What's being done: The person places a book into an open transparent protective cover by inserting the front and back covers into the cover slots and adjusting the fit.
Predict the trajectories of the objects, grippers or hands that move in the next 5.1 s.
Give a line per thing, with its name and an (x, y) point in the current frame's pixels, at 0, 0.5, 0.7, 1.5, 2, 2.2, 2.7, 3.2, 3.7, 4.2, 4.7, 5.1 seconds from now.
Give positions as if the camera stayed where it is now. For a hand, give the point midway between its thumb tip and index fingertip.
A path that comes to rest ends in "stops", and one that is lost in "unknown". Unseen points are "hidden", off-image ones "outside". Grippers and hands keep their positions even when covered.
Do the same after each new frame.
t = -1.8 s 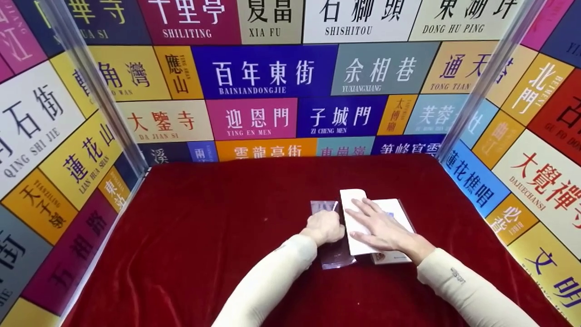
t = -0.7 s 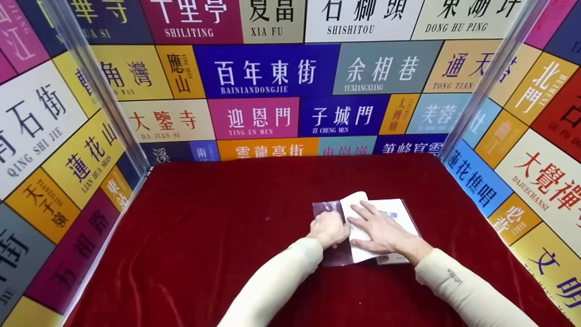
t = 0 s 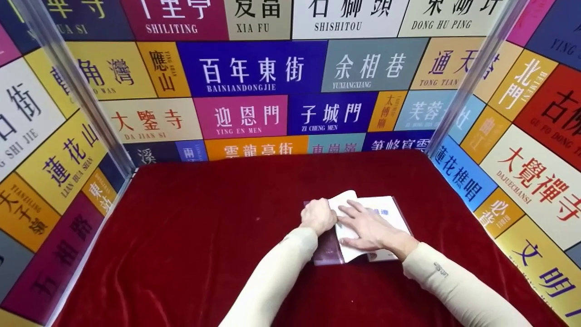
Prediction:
white paperback book: (369, 228) (368, 227) (368, 227) (370, 228) (367, 229) (366, 229) (363, 230) (364, 230) (361, 230) (359, 230) (358, 230) (362, 227)
transparent plastic book cover: (345, 233) (344, 233) (344, 232) (343, 233) (342, 234) (341, 234) (344, 234) (346, 235) (348, 234) (349, 234) (358, 232) (358, 232)
left hand: (334, 207) (335, 210) (334, 210) (333, 209) (332, 209) (332, 209) (332, 209) (333, 209) (332, 210) (333, 210) (348, 213) (366, 229)
right hand: (345, 223) (349, 217) (352, 215) (343, 218) (343, 217) (351, 215) (346, 219) (352, 219) (345, 222) (345, 217) (379, 202) (383, 201)

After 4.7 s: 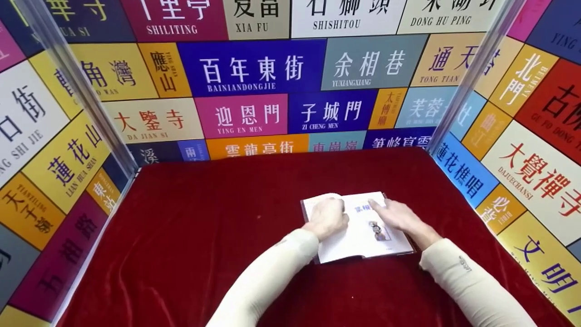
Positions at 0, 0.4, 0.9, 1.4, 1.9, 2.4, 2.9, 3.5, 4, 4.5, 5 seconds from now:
left hand: (349, 211) (366, 226) (365, 233) (370, 229) (373, 210) (375, 215) (375, 215) (374, 217) (374, 215) (372, 212) (370, 203)
right hand: (380, 199) (384, 198) (386, 196) (388, 193) (384, 193) (383, 197) (383, 193) (387, 194) (386, 191) (391, 196) (385, 187)

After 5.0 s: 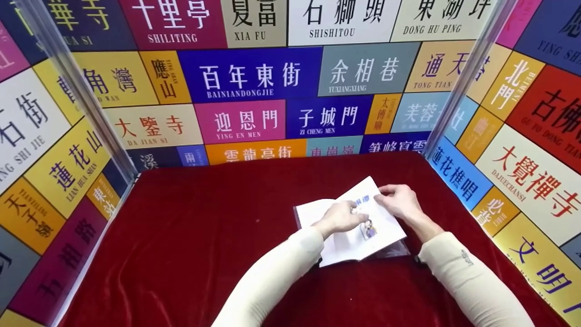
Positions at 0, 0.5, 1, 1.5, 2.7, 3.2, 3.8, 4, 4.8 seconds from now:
white paperback book: (354, 225) (346, 226) (344, 227) (343, 228) (339, 227) (340, 226) (337, 228) stops
left hand: (367, 205) (366, 192) (362, 194) (361, 195) (337, 197) (322, 206) (310, 213) (309, 215) (305, 219)
right hand: (381, 190) (366, 189) (361, 191) (360, 193) (362, 199) (365, 201) stops

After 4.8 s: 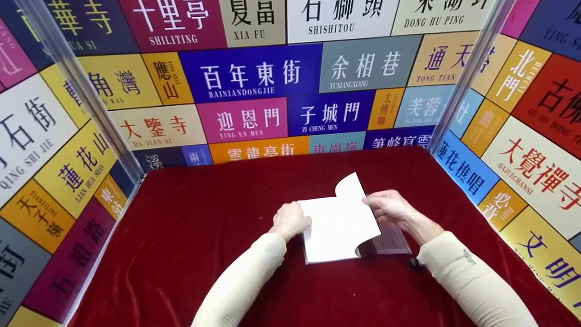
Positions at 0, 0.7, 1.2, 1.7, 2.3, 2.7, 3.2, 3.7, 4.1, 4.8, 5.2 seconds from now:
left hand: (309, 216) (346, 191) (368, 197) (372, 199) (369, 204) (367, 207) (365, 211) (365, 212) (366, 213) (369, 214) (372, 215)
right hand: (365, 200) (364, 200) (365, 200) (367, 200) (371, 197) (376, 201) (373, 209) (376, 212) (377, 216) stops

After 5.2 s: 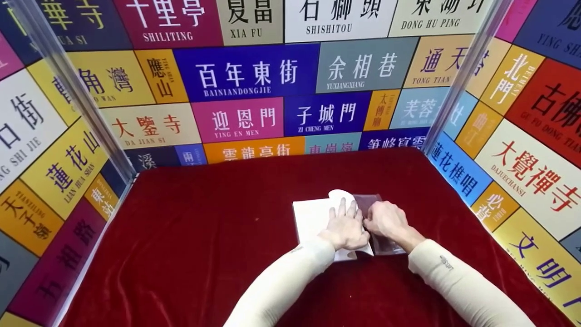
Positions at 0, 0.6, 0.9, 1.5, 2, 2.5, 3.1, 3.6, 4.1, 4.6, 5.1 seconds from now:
left hand: (368, 216) (369, 220) (370, 222) (370, 221) (374, 218) (374, 210) (373, 221) (374, 225) (378, 228) (365, 215) (367, 218)
right hand: (375, 218) (373, 220) (377, 226) (384, 235) (385, 235) (386, 237) (383, 239) (385, 239) (383, 240) (384, 223) (391, 212)

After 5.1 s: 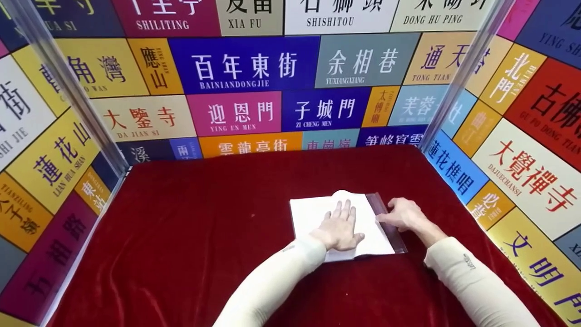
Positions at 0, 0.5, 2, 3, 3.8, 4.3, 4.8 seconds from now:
white paperback book: (340, 226) (343, 228) (338, 223) (323, 229) stops
transparent plastic book cover: (360, 226) (360, 227) (348, 222) (325, 227) (321, 229) stops
left hand: (364, 216) (366, 220) (345, 201) (325, 200) (303, 214) (299, 219) (299, 219)
right hand: (388, 210) (390, 210) (365, 190) (335, 200) (347, 209) stops

